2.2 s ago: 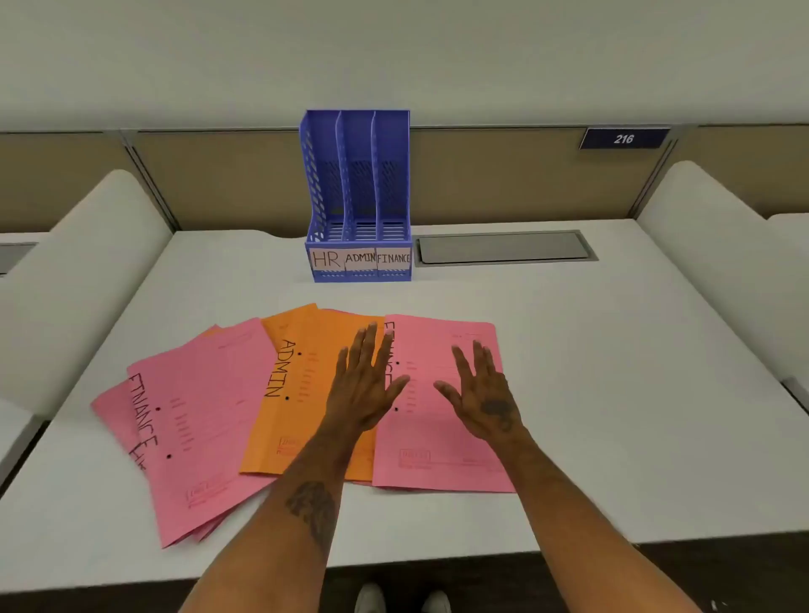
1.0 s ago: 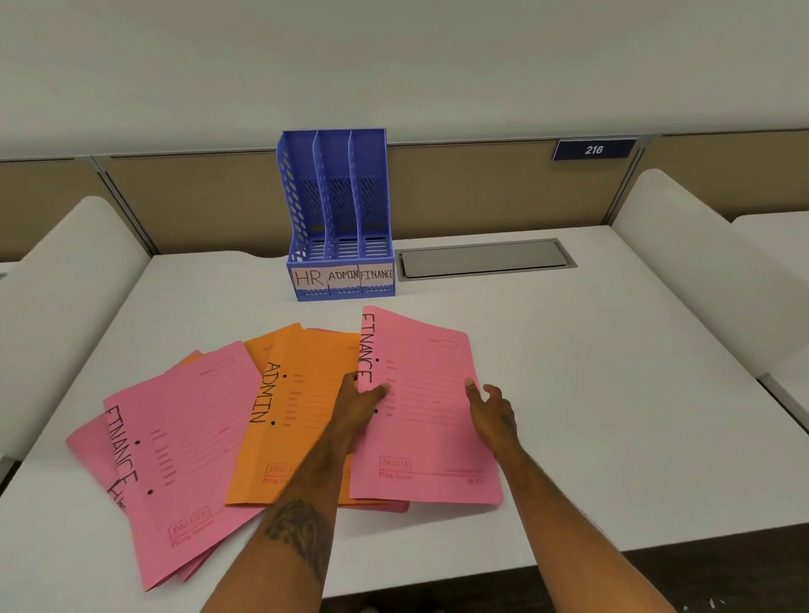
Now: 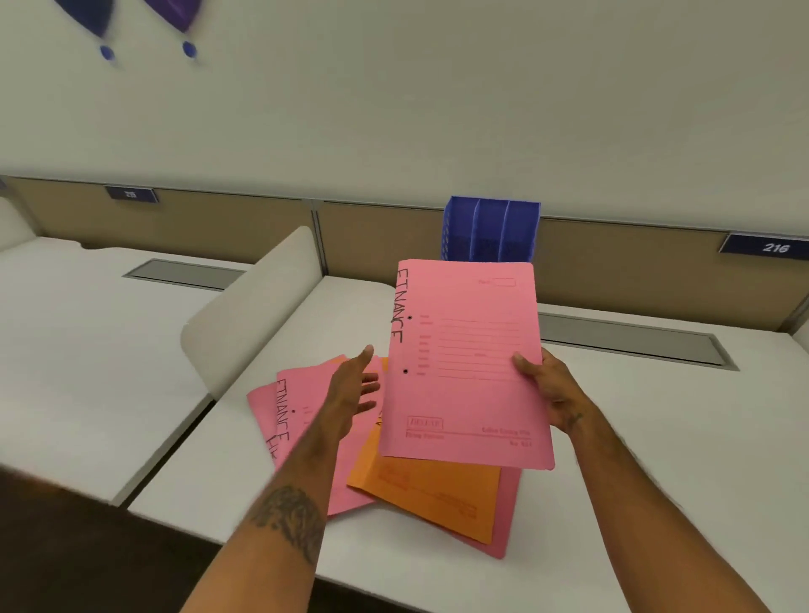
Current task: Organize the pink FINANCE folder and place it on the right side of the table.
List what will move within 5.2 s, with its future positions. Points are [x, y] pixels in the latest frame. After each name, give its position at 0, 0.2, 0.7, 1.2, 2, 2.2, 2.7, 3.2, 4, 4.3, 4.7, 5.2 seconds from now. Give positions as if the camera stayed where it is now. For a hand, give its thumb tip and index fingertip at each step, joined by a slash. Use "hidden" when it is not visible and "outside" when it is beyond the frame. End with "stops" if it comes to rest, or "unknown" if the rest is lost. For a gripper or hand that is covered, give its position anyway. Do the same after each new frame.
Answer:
pink FINANCE folder: [465, 361] [438, 354] [419, 358] [428, 359] [457, 351] [458, 352] [501, 362] hidden hidden hidden hidden hidden
pink FINANCE folder: [322, 427] [322, 427] [326, 436] [330, 426] [290, 282] [333, 306] [420, 348] [437, 355] [550, 398] [670, 446] [770, 485] [795, 524]
left hand: [372, 349]/[368, 360] [324, 388]/[297, 390] [315, 432]/[271, 417] [304, 410]/[294, 410] [243, 237]/[249, 247] [287, 252]/[295, 265] [363, 301]/[374, 308] [382, 302]/[393, 289] [492, 333]/[499, 339] [600, 381]/[599, 382] [690, 422]/[677, 418] [723, 467]/[697, 458]
right hand: [510, 357]/[508, 348] [481, 349]/[481, 339] [460, 351]/[462, 343] [470, 353]/[471, 347] [499, 346]/[501, 338] [495, 345]/[497, 338] [497, 340]/[487, 335] [507, 330]/[487, 335] [625, 384]/[609, 384] [757, 427]/[728, 429] outside outside

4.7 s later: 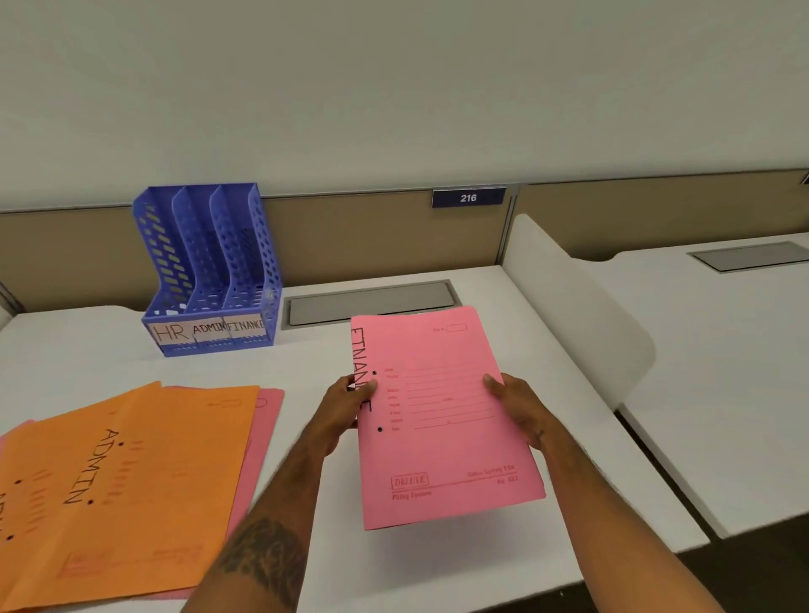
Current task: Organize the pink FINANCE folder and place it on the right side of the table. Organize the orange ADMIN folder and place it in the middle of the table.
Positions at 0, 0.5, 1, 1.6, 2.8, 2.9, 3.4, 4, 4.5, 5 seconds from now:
pink FINANCE folder: [437, 415] [477, 430] [492, 433] [470, 422] stops
orange ADMIN folder: [145, 493] [145, 493] [145, 493] [145, 493] [145, 493] [145, 493] [145, 493] [145, 493] [144, 480] [100, 402]
left hand: [374, 381]/[372, 379] [424, 406]/[412, 403] [442, 405]/[431, 408] [413, 391]/[389, 373] [101, 466]/[82, 410] [88, 472]/[71, 416] [115, 479]/[93, 436] [120, 489]/[81, 460] [97, 459]/[90, 435] [33, 368]/[42, 346]
right hand: [484, 374]/[476, 385] [514, 398]/[518, 402] [530, 405]/[536, 401] [503, 388]/[525, 368] [210, 439]/[260, 387] [195, 445]/[246, 391] [169, 460]/[216, 411] [174, 497]/[216, 451] [175, 480]/[220, 445] [168, 377]/[196, 374]

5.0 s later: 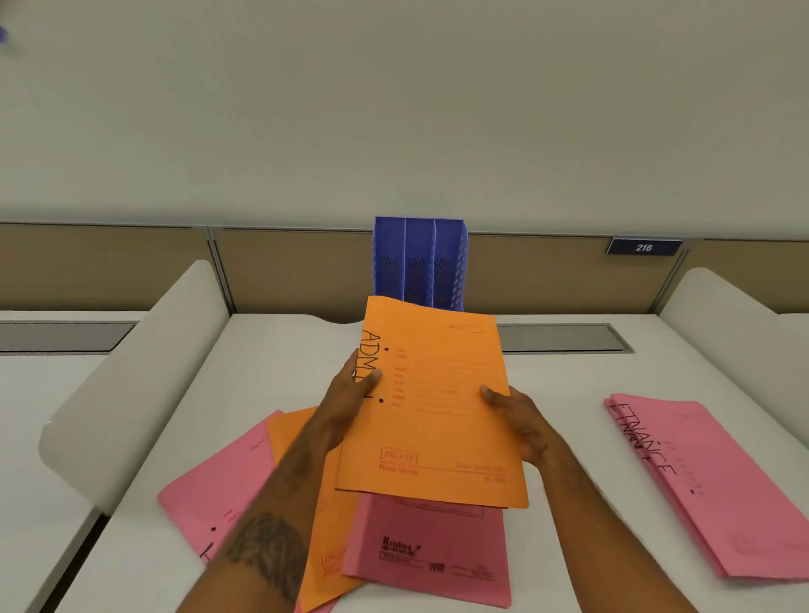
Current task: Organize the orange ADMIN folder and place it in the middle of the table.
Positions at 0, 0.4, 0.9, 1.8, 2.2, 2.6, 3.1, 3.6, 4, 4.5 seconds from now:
orange ADMIN folder: [432, 404] [440, 393] [456, 406] [441, 395] [449, 388] [467, 399] [493, 402] [531, 422] [597, 473] [668, 491]
orange ADMIN folder: [316, 493] [316, 493] [333, 482] [283, 443] [247, 376] [307, 364] [383, 391] [445, 415] [503, 431] [575, 455]
left hand: [383, 367]/[380, 349] [344, 376]/[357, 388] [332, 487]/[269, 496] [249, 446]/[225, 442] [188, 353]/[186, 357] [254, 329]/[259, 333] [327, 358]/[329, 360] [388, 385]/[394, 378] [450, 396]/[444, 381] [521, 420]/[512, 419]
right hand: [478, 389]/[477, 389] [481, 380]/[481, 371] [494, 392]/[492, 384] [482, 380]/[481, 371] [490, 374]/[490, 365] [506, 379]/[505, 368] [507, 384]/[506, 374] [524, 383]/[497, 388] [561, 401]/[550, 398] [613, 427]/[611, 423]

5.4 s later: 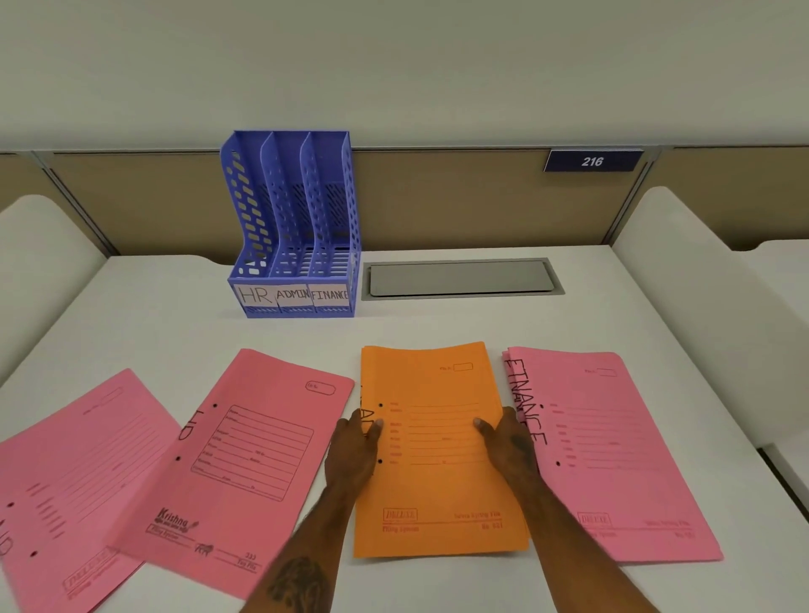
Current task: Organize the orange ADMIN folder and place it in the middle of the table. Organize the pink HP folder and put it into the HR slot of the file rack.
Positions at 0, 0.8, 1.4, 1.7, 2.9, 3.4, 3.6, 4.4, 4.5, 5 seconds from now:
orange ADMIN folder: [434, 447] [421, 437] stops
dark pink Krishna HR folder: [240, 465] [240, 465] [240, 465] [240, 465] [184, 429] [76, 484] [80, 492] [142, 452] [164, 444] [228, 452]
light pink HR folder: [78, 490] [78, 490] [78, 490] [78, 490] [78, 490] [78, 490] [78, 490] [118, 581] [121, 579] [82, 603]
left hand: [380, 418]/[369, 416] [360, 417]/[328, 388] [213, 449]/[179, 397] [180, 453]/[159, 400] [92, 434]/[102, 420] outside [1, 541]/outside [53, 472]/[55, 443] [77, 458]/[83, 429] [161, 449]/[171, 425]
right hand: [477, 418]/[498, 419] [440, 409]/[468, 378] [288, 427]/[328, 376] [242, 448]/[290, 401] [242, 403]/[269, 403] [132, 437]/[149, 420] [138, 445]/[157, 421] [198, 436]/[220, 413] [218, 435]/[239, 409] [279, 451]/[299, 427]

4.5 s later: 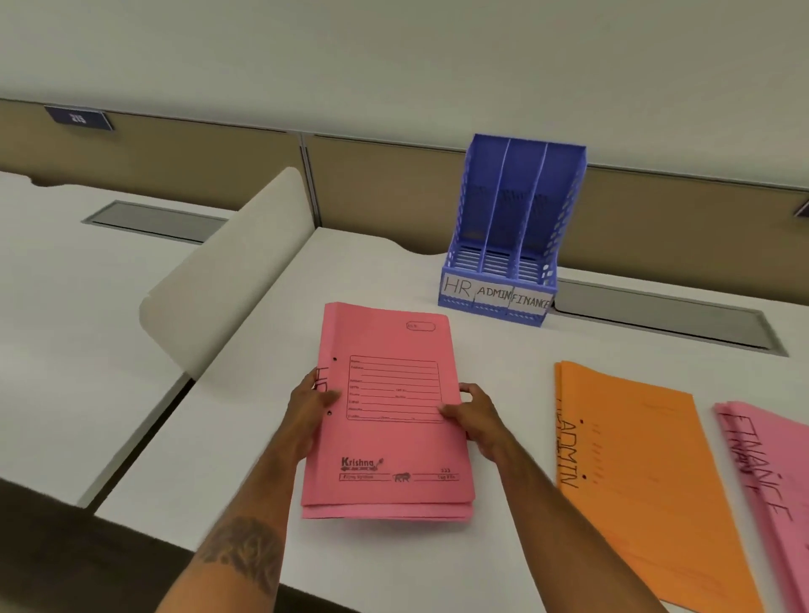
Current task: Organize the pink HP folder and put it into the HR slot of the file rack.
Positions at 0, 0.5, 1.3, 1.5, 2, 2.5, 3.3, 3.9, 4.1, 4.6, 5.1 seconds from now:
dark pink Krishna HR folder: [391, 402] [441, 425] [452, 439] [453, 438] [460, 430] [479, 346] [506, 211] [487, 170] [492, 161] [489, 159] [474, 175]
light pink HR folder: [387, 511] [417, 531] [435, 537] [462, 418] stops
left hand: [334, 395]/[338, 371] [392, 406]/[403, 387] [401, 415]/[397, 411] [405, 426]/[394, 423] [416, 438]/[412, 393] [444, 361]/[439, 324] [480, 274]/[480, 238] [482, 298]/[463, 227] [472, 297]/[458, 234] [468, 298]/[458, 252] [462, 304]/[449, 261]
right hand: [439, 407]/[452, 389] [492, 439]/[505, 421] [502, 448]/[531, 432] [498, 453]/[526, 437] [500, 444]/[526, 431] [487, 307]/[509, 313] [501, 143]/[524, 147] [496, 92]/[529, 81] [495, 92]/[526, 82] [485, 128]/[511, 123] [465, 159]/[489, 159]

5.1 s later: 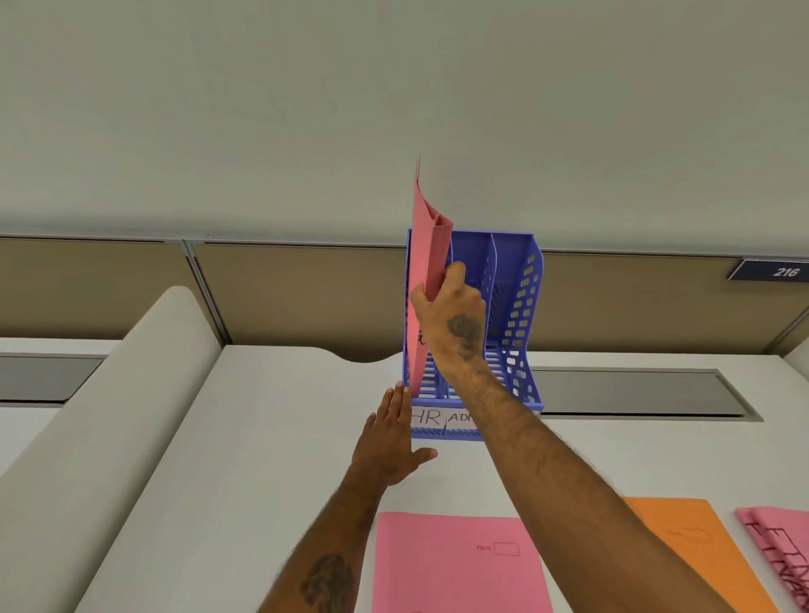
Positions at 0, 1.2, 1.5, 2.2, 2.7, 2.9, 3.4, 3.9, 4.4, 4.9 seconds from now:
dark pink Krishna HR folder: [425, 288] [423, 315] stops
light pink HR folder: [458, 565] [458, 565] [458, 565] [458, 565] [458, 565] [458, 565] outside [463, 612] [487, 485] [510, 434]
left hand: [436, 446]/[408, 387] [420, 454]/[387, 389] [418, 475]/[387, 405] outside/[421, 535] outside outside outside outside outside outside/[510, 533]
right hand: [417, 280]/[445, 276] [408, 368]/[454, 332] [425, 393]/[475, 346] outside/[552, 539] outside outside outside outside [484, 535]/[541, 484] [603, 436]/[627, 403]

